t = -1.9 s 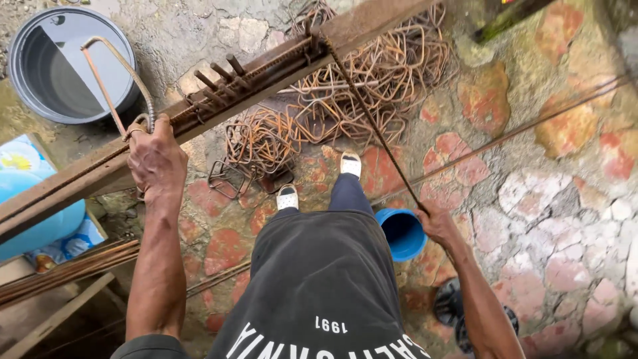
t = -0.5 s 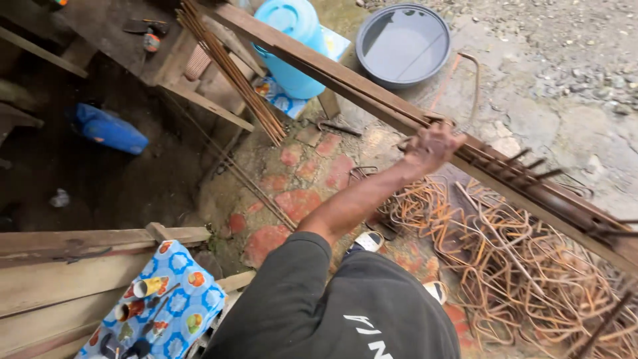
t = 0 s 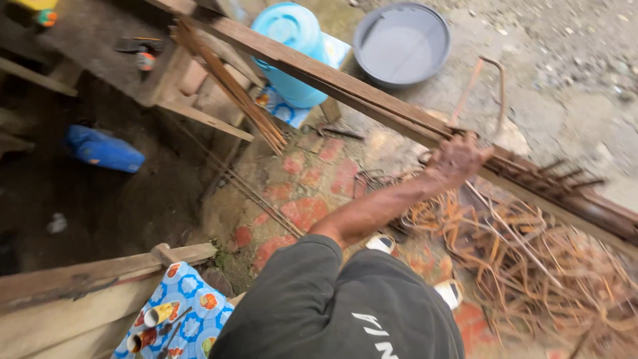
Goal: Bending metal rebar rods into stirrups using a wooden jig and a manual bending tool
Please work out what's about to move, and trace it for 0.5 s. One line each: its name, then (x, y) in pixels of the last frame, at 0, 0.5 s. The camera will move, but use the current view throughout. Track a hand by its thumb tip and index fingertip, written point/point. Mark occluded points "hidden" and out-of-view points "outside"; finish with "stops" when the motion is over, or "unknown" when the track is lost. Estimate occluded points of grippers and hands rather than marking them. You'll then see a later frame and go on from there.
hacksaw with bent rebar frame: (483, 100) (495, 82)
left hand: (503, 150)/(470, 138) (433, 113)/(430, 85)

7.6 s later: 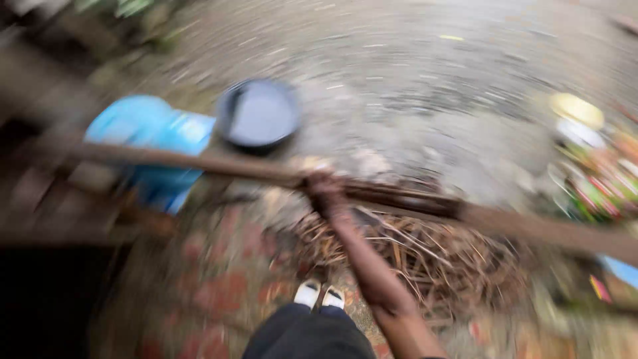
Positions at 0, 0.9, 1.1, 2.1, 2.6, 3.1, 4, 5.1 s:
hacksaw with bent rebar frame: hidden (92, 255) (47, 188) (113, 148) (110, 156) (121, 152) (126, 119) (124, 172)
straight rusty rebar rod: (339, 186) (286, 171) (281, 172) (290, 173) (289, 175) (286, 178) stops
left hand: (204, 341)/(203, 351) (103, 298)/(120, 304) (53, 241)/(80, 239) (107, 195)/(117, 201) (100, 206)/(110, 203) (107, 207)/(122, 213) (121, 173)/(130, 179) (103, 234)/(116, 227)
right hand: (316, 183)/(320, 172) (308, 180)/(329, 168) (305, 175)/(321, 170) (316, 179)/(326, 179) stops

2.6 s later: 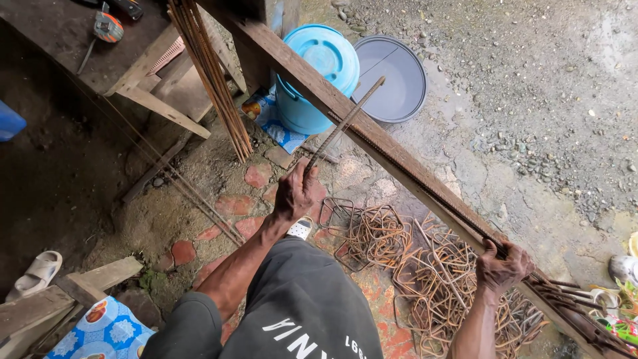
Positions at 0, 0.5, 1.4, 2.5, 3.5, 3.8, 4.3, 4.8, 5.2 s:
hacksaw with bent rebar frame: (346, 122) (348, 117) (372, 85) (333, 135) (379, 74) (330, 140) (366, 97) (376, 77) (332, 139)
left hand: (315, 170)/(312, 163) (313, 170)/(312, 176) (336, 138)/(333, 145) (295, 193)/(301, 186) (347, 127)/(342, 135) (291, 198)/(290, 202) (328, 152)/(333, 154) (338, 141)/(340, 136) (296, 197)/(302, 189)

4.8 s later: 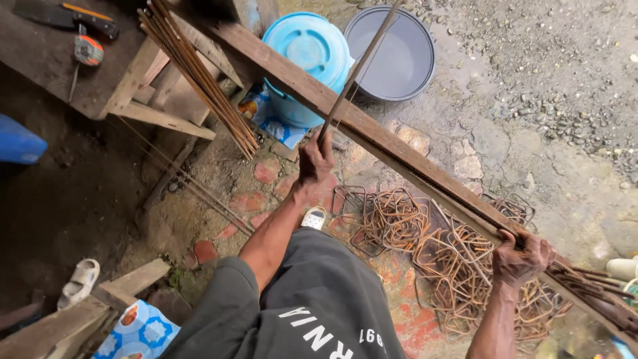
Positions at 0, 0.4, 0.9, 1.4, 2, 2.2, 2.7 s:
hacksaw with bent rebar frame: (361, 65) (322, 137) (324, 86) (235, 237) (261, 303) (255, 302) hidden
straight rusty rebar rod: (461, 201) (460, 203) (464, 206) (467, 200) (500, 178) (505, 159) (364, 202)
left hand: (328, 138)/(329, 132) (290, 201)/(296, 191) (296, 164)/(299, 176) (238, 263)/(242, 281) (264, 305)/(263, 320) (259, 302)/(258, 316) (233, 301)/(238, 317)
right hand: (509, 229)/(513, 233) (508, 228)/(515, 233) (508, 229)/(517, 238) (511, 221)/(519, 224) (531, 214)/(541, 217) (535, 201)/(547, 207) (419, 229)/(426, 234)

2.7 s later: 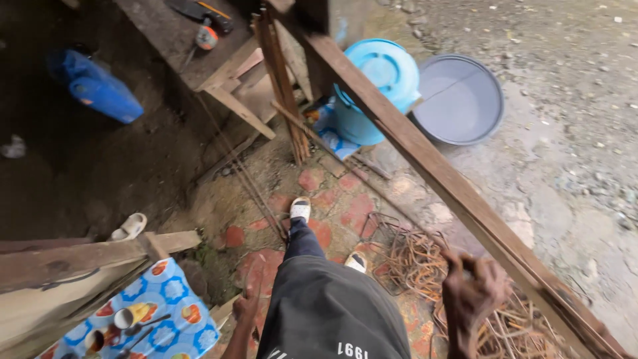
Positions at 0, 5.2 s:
right hand: (448, 250)/(455, 257) (465, 204)/(468, 194)

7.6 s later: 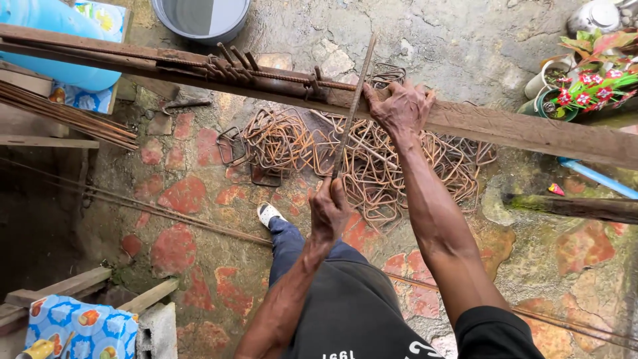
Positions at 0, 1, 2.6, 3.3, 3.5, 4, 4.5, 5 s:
hacksaw with bent rebar frame: (355, 105) (360, 82) (73, 242) outside outside outside outside (0, 68)
straight rusty rebar rod: (184, 63) (190, 64) (184, 60) (235, 60) (238, 57) (220, 67) (198, 72) (198, 78)
left hand: (337, 182)/(344, 193) (341, 154)/(353, 163) (93, 301)/(96, 315) (4, 230)/(35, 241) outside outside outside outside
right hand: (365, 86)/(386, 97) (366, 85)/(386, 99) (370, 102)/(373, 89) (50, 59)/(57, 44) (38, 57)/(43, 22) (50, 66)/(61, 33) (57, 66)/(74, 47) (59, 67)/(75, 49)

